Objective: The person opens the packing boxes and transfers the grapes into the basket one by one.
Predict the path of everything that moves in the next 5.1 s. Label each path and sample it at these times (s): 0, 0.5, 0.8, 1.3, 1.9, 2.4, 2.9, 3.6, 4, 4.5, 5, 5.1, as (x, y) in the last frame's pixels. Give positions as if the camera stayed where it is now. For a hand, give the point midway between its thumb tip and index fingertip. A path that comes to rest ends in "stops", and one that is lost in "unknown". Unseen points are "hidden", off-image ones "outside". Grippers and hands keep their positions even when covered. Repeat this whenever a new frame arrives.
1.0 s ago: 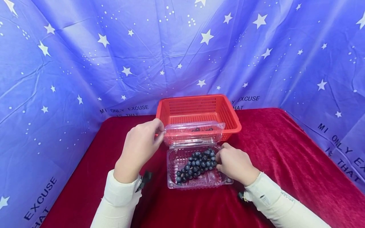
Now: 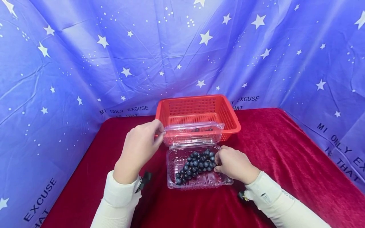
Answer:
bunch of dark grapes: (197, 165) (197, 165) (196, 165) (197, 165) (196, 164) (197, 165) (197, 166) (200, 167) (203, 166) (206, 165) (209, 164) (210, 163)
right hand: (222, 169) (224, 167) (224, 165) (224, 163) (220, 161) (221, 159) (220, 158) (220, 155) (220, 155) (222, 153) (224, 151) (224, 151)

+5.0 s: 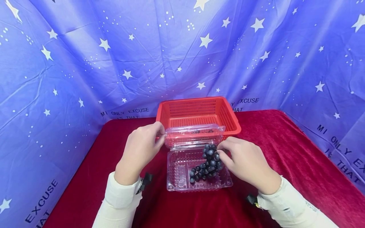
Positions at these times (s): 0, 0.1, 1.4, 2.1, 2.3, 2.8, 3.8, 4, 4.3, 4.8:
bunch of dark grapes: (209, 165) (210, 164) (218, 156) (222, 155) (223, 154) (226, 150) (233, 144) (235, 143) (237, 140) (241, 139)
right hand: (224, 152) (224, 152) (232, 145) (237, 142) (238, 140) (241, 137) (251, 131) (253, 129) (255, 127) (257, 124)

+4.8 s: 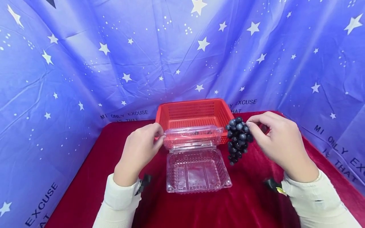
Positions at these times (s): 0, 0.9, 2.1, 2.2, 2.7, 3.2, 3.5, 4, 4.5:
bunch of dark grapes: (238, 139) (236, 122) (226, 103) (224, 103) (211, 109) (206, 118) (210, 121) (214, 126) (213, 128)
right hand: (254, 124) (252, 105) (237, 84) (235, 84) (220, 92) (216, 105) (221, 110) (226, 119) (222, 123)

